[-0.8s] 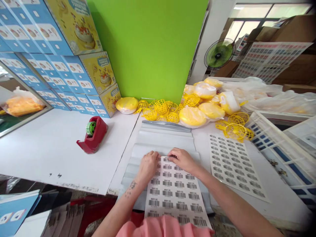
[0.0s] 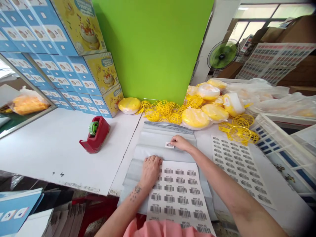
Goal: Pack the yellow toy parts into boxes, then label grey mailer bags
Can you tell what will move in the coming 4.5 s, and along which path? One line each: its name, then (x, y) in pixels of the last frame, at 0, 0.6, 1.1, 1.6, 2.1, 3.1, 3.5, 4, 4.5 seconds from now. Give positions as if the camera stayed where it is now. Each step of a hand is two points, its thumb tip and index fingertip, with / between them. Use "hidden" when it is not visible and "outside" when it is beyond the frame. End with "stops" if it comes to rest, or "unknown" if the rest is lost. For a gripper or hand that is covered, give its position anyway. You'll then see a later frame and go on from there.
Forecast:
white barcode label sheet: (176, 196) (176, 196) (176, 196) (176, 196) (176, 196) (176, 196) (176, 196) (176, 196) (196, 213)
grey mailer bag: (163, 144) (163, 144) (163, 144) (163, 144) (162, 143) (162, 144) (163, 147) (163, 151) (162, 161)
left hand: (160, 160)/(160, 164) (159, 161)/(160, 164) (159, 161)/(160, 164) (159, 160)/(160, 164) (159, 160)/(160, 164) (159, 160)/(161, 164) (160, 161)/(160, 164) (160, 162)/(161, 166) (191, 204)/(192, 200)
right hand: (171, 143)/(171, 146) (166, 143)/(166, 140) (165, 139)/(166, 142) (173, 131)/(174, 130) (173, 133)/(174, 133) (174, 135)/(173, 136) (174, 141)/(170, 136) (175, 141)/(175, 141) (180, 183)/(177, 186)

